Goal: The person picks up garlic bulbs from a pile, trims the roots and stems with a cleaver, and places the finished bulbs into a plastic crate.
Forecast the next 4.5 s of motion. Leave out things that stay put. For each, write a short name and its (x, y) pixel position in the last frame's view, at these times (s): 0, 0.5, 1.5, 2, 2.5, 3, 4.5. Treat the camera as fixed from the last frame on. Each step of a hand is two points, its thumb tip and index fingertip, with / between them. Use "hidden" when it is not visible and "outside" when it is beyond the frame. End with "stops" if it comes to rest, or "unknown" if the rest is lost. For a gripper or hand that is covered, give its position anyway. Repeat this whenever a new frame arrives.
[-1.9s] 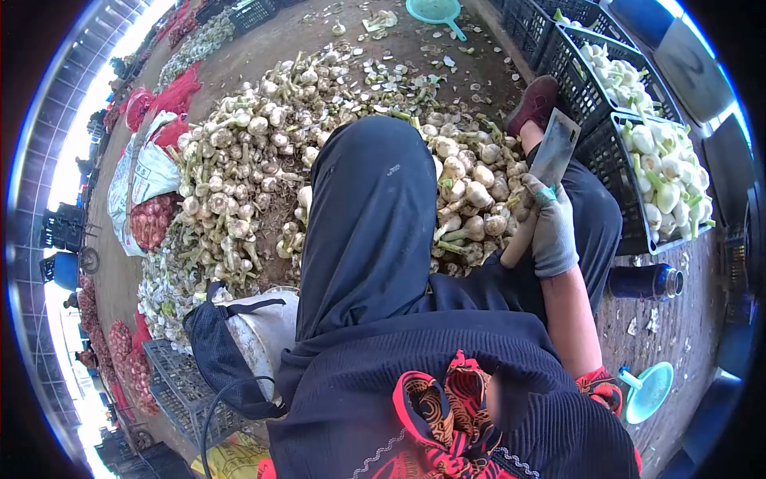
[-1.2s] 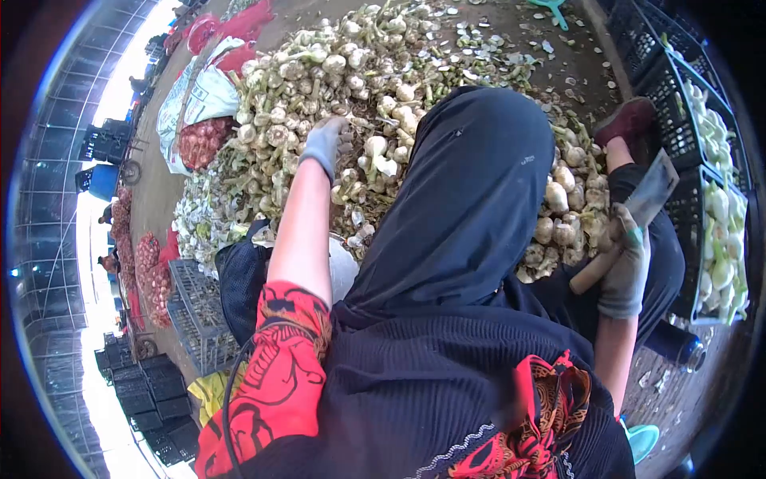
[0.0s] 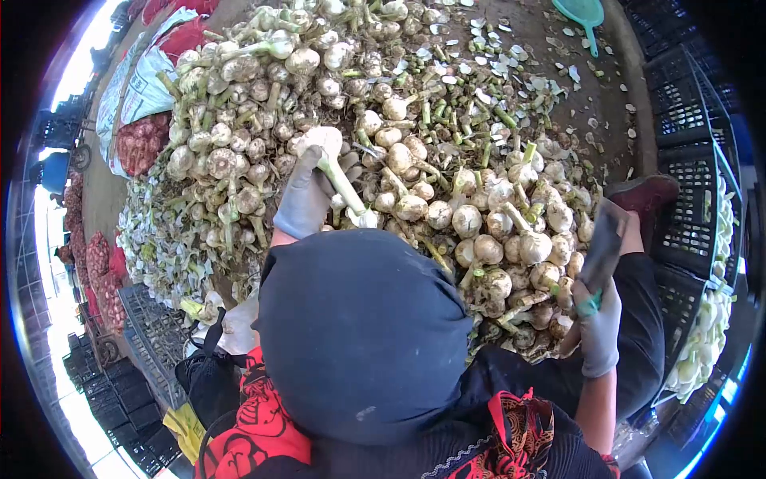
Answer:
steel cleaver: (602, 249) (415, 194) (571, 135) (577, 147) (546, 113) (638, 225) (478, 188)
large garlic bulb with stem: (320, 145) (422, 165) (450, 198) (408, 145) (440, 158) (462, 133) (491, 154)
left hand: (314, 146)/(337, 139) (411, 172)/(429, 145) (455, 236)/(465, 150) (402, 126)/(423, 110) (454, 182)/(464, 123) (488, 142)/(462, 120) (481, 197)/(490, 198)
right hand: (582, 282)/(586, 270) (483, 214)/(479, 197) (582, 159)/(585, 154) (555, 193)/(565, 193) (544, 164)/(552, 156) (616, 257)/(621, 245) (530, 225)/(533, 207)

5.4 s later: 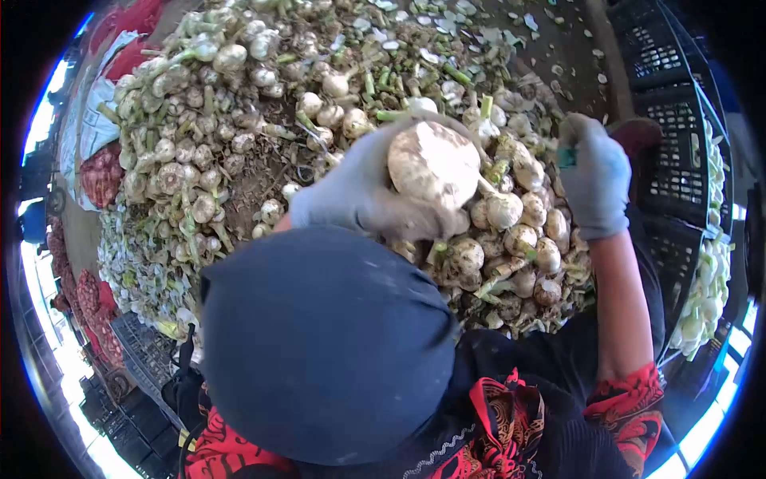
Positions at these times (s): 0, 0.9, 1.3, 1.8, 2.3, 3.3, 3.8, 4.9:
steel cleaver: (545, 102) (466, 120) (537, 95) (558, 153) (621, 161) (585, 160) (572, 159) (537, 159)
white garlic bulb with green stem: (433, 165) (430, 176) (404, 123) (367, 87) (422, 112) stops
garlic bulb with yellowish stem: hidden hidden hidden hidden hidden (369, 148) (369, 148) (343, 140)
left hand: (443, 236)/(455, 135) (434, 227)/(461, 148) (432, 158)/(417, 94) (378, 86)/(402, 69) (384, 131)/(372, 113) (368, 163)/(347, 140) (375, 157)/(357, 140) (364, 145)/(339, 129)
right hand: (570, 141)/(567, 124) (520, 152)/(516, 133) (525, 150)/(537, 142) (551, 200)/(556, 184) (600, 204)/(600, 190) (567, 205)/(571, 185) (558, 205)/(561, 188) (530, 212)/(534, 190)

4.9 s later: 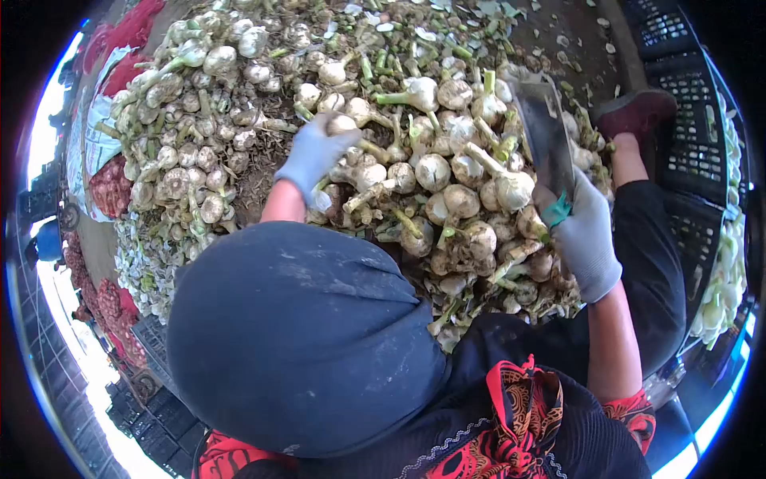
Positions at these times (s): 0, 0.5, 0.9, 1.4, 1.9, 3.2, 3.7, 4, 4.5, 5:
steel cleaver: (545, 134) (400, 66) (530, 106) (418, 137) (394, 148) (592, 125) (582, 134) (567, 132) (561, 140) (408, 127)
garlic bulb with yellowish stem: (342, 128) (320, 133) (356, 114) (375, 129) (413, 114) (443, 109) stops
left hand: (362, 131)/(338, 117) (288, 122)/(342, 94) (370, 137)/(368, 82) (396, 155)/(393, 118) (412, 170)/(409, 92) (402, 153)/(381, 139) (401, 130)/(387, 126) (406, 152)/(383, 131) (325, 104)/(350, 107) (403, 150)/(396, 145)
right hand: (541, 192)/(544, 168) (461, 106)/(467, 95) (530, 164)/(541, 151) (491, 184)/(490, 162) (471, 156)/(468, 131) (594, 173)/(600, 155) (582, 184)/(592, 163) (569, 181)/(578, 162) (565, 186)/(574, 171) (482, 165)/(481, 153)

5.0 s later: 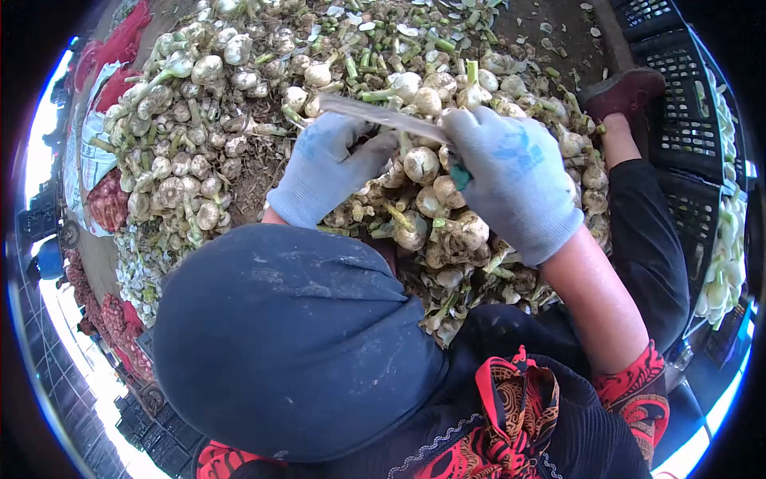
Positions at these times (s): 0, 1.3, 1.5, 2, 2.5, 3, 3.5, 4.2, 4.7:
steel cleaver: (385, 119) (382, 122) (380, 154) (406, 160) (602, 107) (576, 101) (565, 112) (369, 145) (354, 160)
small dirty garlic bulb: hidden (412, 146) (416, 133) (427, 122) (497, 150) (514, 143) stops
garlic bulb with pale stem: hidden hidden hidden hidden hidden (340, 148) (335, 144) (346, 121) (376, 121)
left hand: (386, 142)/(378, 139) (422, 180)/(422, 134) (401, 167)/(420, 119) (389, 141)/(431, 117) (449, 165)/(439, 112) (337, 145)/(331, 137) (344, 149)/(325, 138) (361, 148)/(357, 100) (340, 115)/(374, 93)
right hand: (462, 150)/(460, 138) (453, 158)/(450, 141) (461, 177)/(457, 157) (481, 154)/(477, 135) (595, 149)/(604, 140) (577, 152)/(584, 132) (572, 158)/(577, 141) (449, 166)/(447, 150) (432, 152)/(427, 132)

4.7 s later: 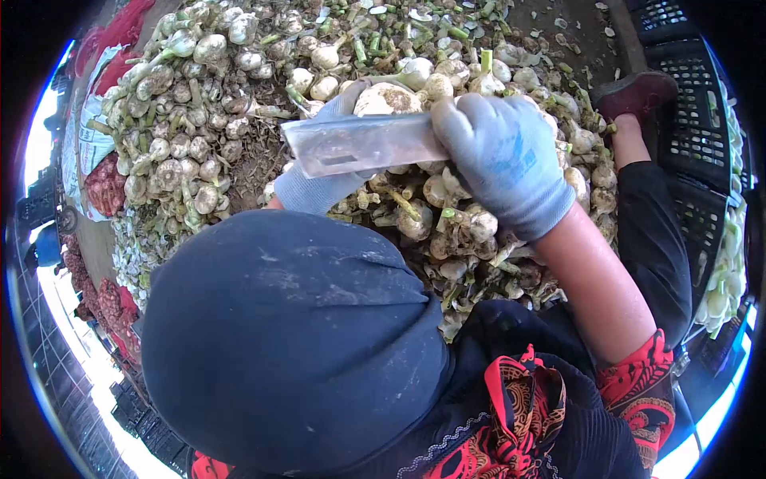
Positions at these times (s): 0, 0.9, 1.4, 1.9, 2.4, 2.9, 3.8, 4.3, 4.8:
steel cleaver: (365, 143) (426, 18) (622, 124) (605, 119) (572, 124) (566, 124) (385, 141) (549, 85) outside
garlic bulb with pale stem: (388, 104) (336, 95) (406, 116) (475, 177) stops
garlic bulb with brownish stem: (363, 152) (363, 152) (363, 152) (363, 152) (353, 135) (334, 104) (395, 93) (367, 96) (344, 86)
left hand: (352, 94)/(387, 75) (334, 86)/(342, 57) (420, 126)/(420, 95) (364, 151)/(353, 134) (377, 164)/(375, 150) (371, 150)/(375, 88) (362, 97)/(425, 98) (387, 104)/(376, 62) (366, 101)/(355, 41)
right hand: (448, 138)/(444, 117) (453, 96)/(472, 85) (599, 179)/(605, 161) (588, 169)/(595, 151) (565, 173)/(574, 153) (565, 174)/(575, 155) (472, 122)/(469, 102) (555, 139)/(563, 132) (480, 85)/(496, 71)

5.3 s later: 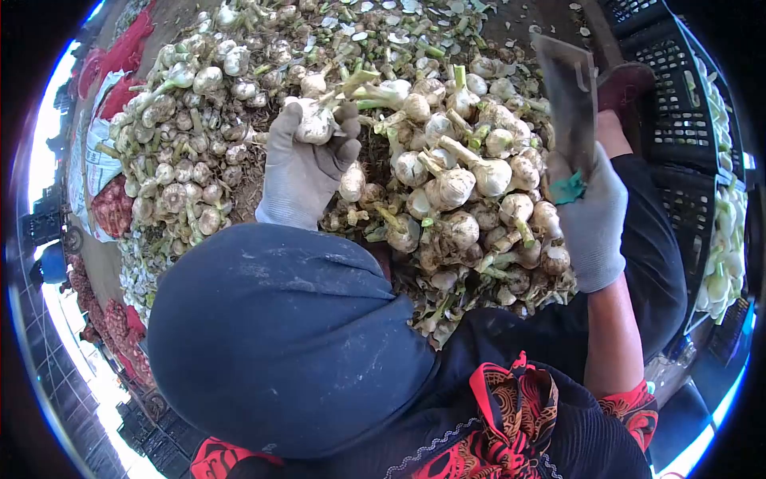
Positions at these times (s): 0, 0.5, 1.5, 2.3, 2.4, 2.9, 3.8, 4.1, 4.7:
steel cleaver: (569, 102) (463, 111) (482, 129) (514, 106) (516, 105) (485, 115) (406, 111) (489, 83) (528, 114)
garlic bulb with brownish stem: (311, 121) (401, 146) (362, 153) (367, 124) (368, 116) hidden hidden hidden hidden
white garlic bulb with green stem: hidden hidden hidden hidden hidden (331, 154) (366, 156) (337, 119) (297, 114)
left hand: (287, 107)/(328, 101) (386, 110)/(422, 125) (388, 170)/(373, 130) (363, 142)/(339, 121) (354, 169)/(331, 152) (335, 147)/(339, 138) (370, 183)/(385, 144) (339, 135)/(344, 105) (282, 112)/(309, 84)
right hand: (554, 158)/(562, 144) (497, 172)/(509, 159) (501, 187)/(512, 168) (527, 160)/(536, 146) (526, 159)/(536, 146) (506, 167)/(517, 158) (474, 126)/(467, 110) (508, 127)/(515, 118) (531, 160)/(537, 147)

